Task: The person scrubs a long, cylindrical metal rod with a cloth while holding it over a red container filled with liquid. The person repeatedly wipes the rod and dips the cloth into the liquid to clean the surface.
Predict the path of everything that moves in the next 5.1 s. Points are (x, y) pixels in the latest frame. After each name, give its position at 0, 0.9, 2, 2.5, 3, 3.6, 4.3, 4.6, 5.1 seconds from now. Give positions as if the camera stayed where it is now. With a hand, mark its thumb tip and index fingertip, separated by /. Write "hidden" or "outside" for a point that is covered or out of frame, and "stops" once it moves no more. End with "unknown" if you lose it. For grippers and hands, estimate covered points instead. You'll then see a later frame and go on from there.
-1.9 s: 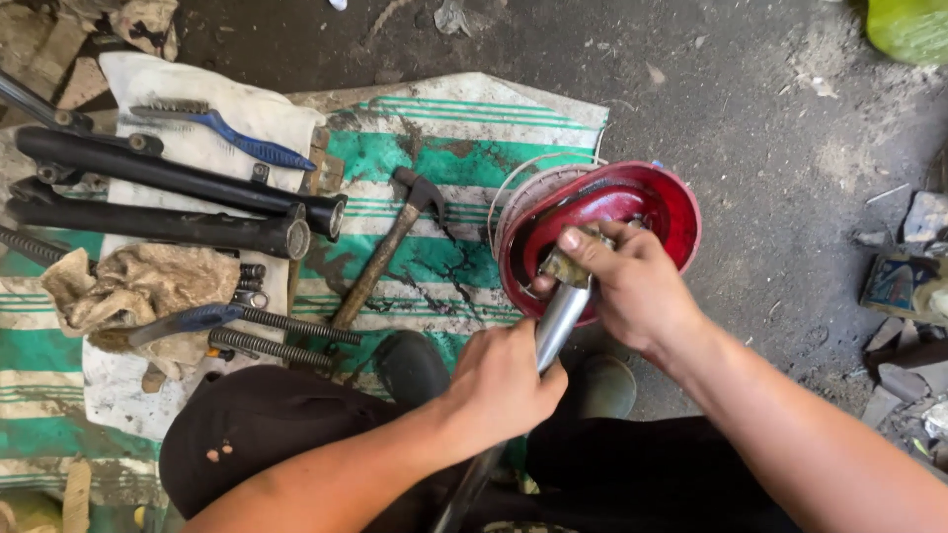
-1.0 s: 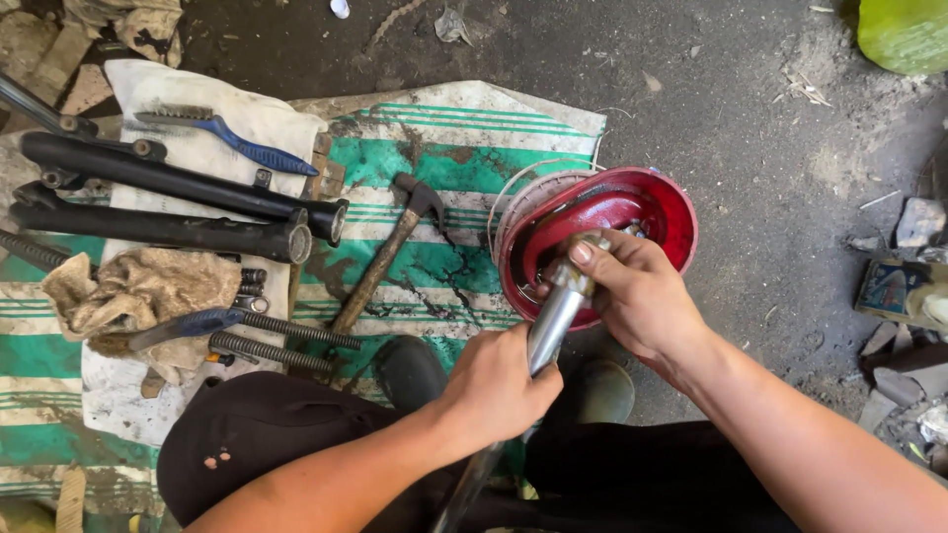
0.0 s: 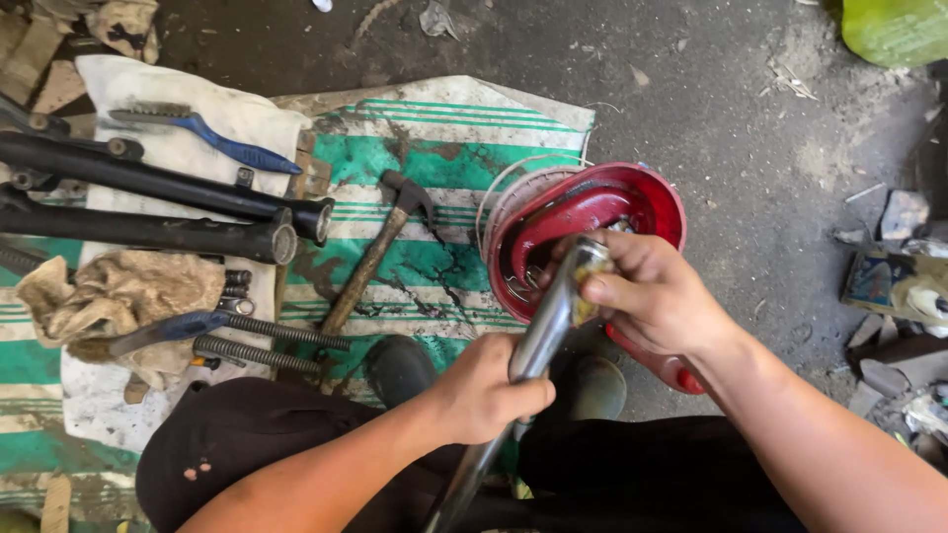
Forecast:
left hand: (545, 393)/(533, 403) (556, 386)/(545, 402) (548, 378)/(535, 385) (551, 388)/(535, 398) (551, 385)/(540, 390) (544, 381)/(531, 387) (545, 378)/(534, 374) (550, 394)/(538, 399) (546, 378)/(537, 381)
right hand: (588, 287)/(561, 265) (589, 286)/(556, 266) (585, 277)/(566, 281) (603, 272)/(569, 263) (602, 268)/(570, 271) (586, 263)/(561, 264) (583, 252)/(568, 263) (609, 271)/(584, 278) (598, 257)/(576, 274)

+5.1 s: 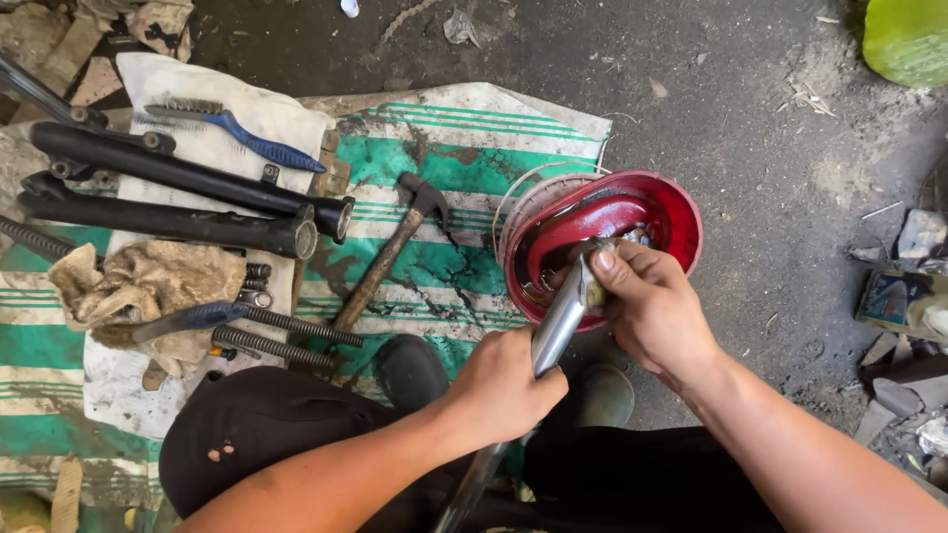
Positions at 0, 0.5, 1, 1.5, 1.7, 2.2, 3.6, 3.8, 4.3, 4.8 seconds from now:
small dirty yellowish scrubbing cloth: (594, 280) (586, 277) (571, 292) (590, 272) (598, 265) (594, 271) (611, 261) (685, 245) (627, 269) (595, 299)
left hand: (549, 375)/(540, 378) (544, 373)/(534, 378) (560, 376)/(534, 380) (556, 375)/(536, 377) (560, 374)/(537, 376) (558, 374)/(535, 377) (560, 390)/(539, 396) (547, 398)/(552, 400) (559, 398)/(547, 403) (558, 379)/(535, 380)
right hand: (603, 255)/(581, 271) (592, 262)/(569, 275) (559, 290)/(551, 303) (584, 260)/(596, 313) (587, 246)/(595, 299) (585, 266)/(597, 307) (600, 252)/(609, 304) (705, 225)/(689, 269) (624, 254)/(635, 308) (582, 288)/(601, 337)

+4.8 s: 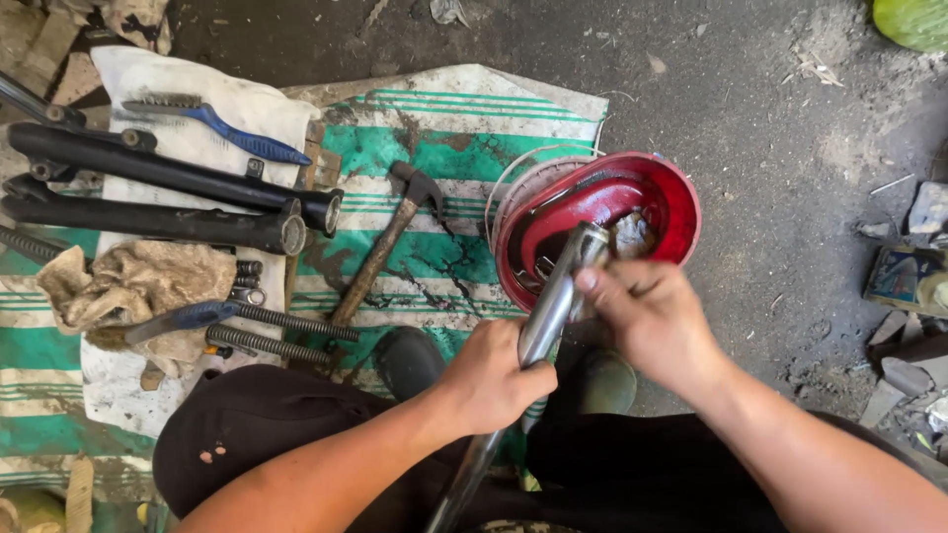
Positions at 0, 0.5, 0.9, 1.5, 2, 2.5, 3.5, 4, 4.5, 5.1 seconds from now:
small dirty yellowish scrubbing cloth: (588, 290) (591, 274) (598, 250) (600, 241) (601, 238) (598, 242) (599, 243) (594, 246) (596, 247) (585, 268)
left hand: (553, 371)/(530, 373) (554, 371)/(530, 372) (555, 367)/(533, 368) (556, 366)/(532, 366) (554, 367)/(532, 367) (548, 362)/(525, 358) (539, 356)/(522, 349) (536, 354)/(521, 346) (537, 359)/(522, 362) (534, 357)/(518, 362)
right hand: (575, 279)/(596, 329) (578, 268)/(596, 314) (587, 252)/(600, 294) (588, 248)/(601, 302) (587, 243)/(600, 299) (587, 251)/(596, 298) (594, 246)/(598, 297) (589, 255)/(595, 301) (592, 254)/(588, 298) (581, 269)/(571, 297)

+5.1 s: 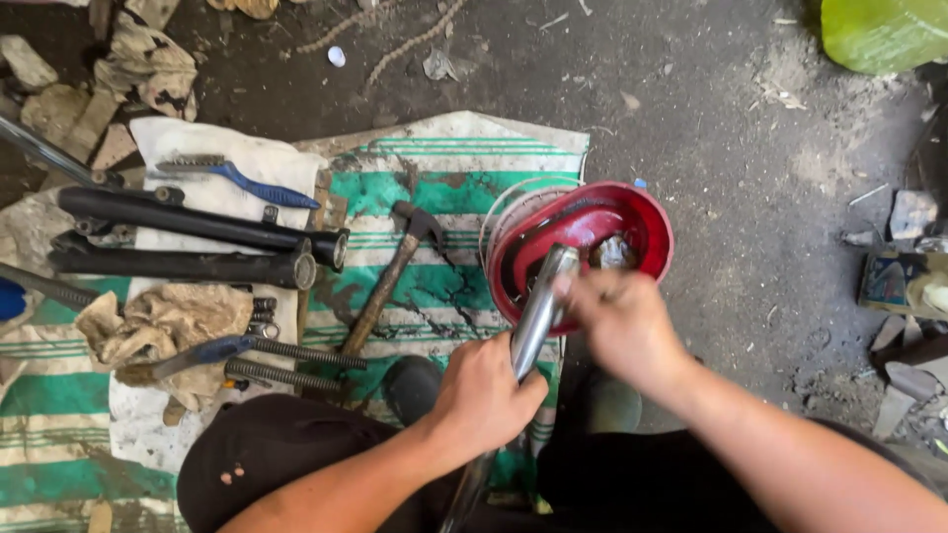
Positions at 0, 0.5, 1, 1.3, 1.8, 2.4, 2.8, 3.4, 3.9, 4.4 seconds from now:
long chrome metal rod: (508, 388) (505, 391) (504, 393) (501, 394) (504, 395) (505, 394) (505, 390) (492, 394) (485, 440) (481, 438)
small dirty yellowish scrubbing cloth: (570, 287) (574, 266) (578, 271) (580, 256) (580, 256) (574, 263) (579, 261) (615, 253) (623, 280) (646, 281)
left hand: (528, 374)/(513, 380) (536, 378)/(519, 380) (540, 389)/(525, 403) (544, 389)/(523, 399) (541, 380)/(520, 386) (542, 378)/(518, 383) (545, 378)/(522, 380) (540, 366)/(512, 369) (547, 392)/(515, 369) (556, 378)/(529, 347)
right hand: (566, 288)/(559, 316) (560, 268)/(577, 313) (565, 276)/(583, 323) (563, 260)/(585, 317) (564, 260)/(587, 316) (560, 273)/(580, 325) (573, 263)/(587, 314) (612, 230)/(627, 288) (613, 260)/(627, 258) (689, 256)/(694, 241)

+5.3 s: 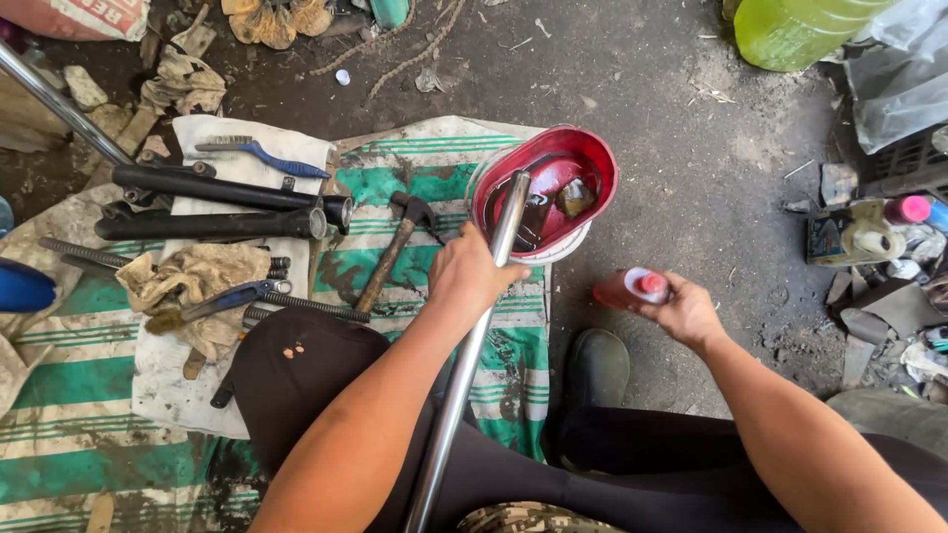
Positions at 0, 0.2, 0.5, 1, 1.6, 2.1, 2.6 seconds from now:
long chrome metal rod: (467, 351) (470, 362) (474, 367) (473, 376) (475, 373) stops
plastic bottle of red liquid with red cap: (630, 290) (661, 265) (646, 257) (681, 209) (693, 191) (710, 197) (732, 177)
left hand: (527, 272)/(479, 246) (533, 283)/(482, 254) (535, 285)/(483, 245) (529, 286)/(479, 241) (530, 286)/(483, 238) (531, 279)/(492, 250) (528, 268)/(500, 264)
right hand: (631, 311)/(645, 279) (651, 273)/(680, 240) (649, 281)/(638, 238) (589, 205)/(589, 199) (604, 178)/(606, 184) (613, 180)/(618, 181) (616, 163)/(636, 173)

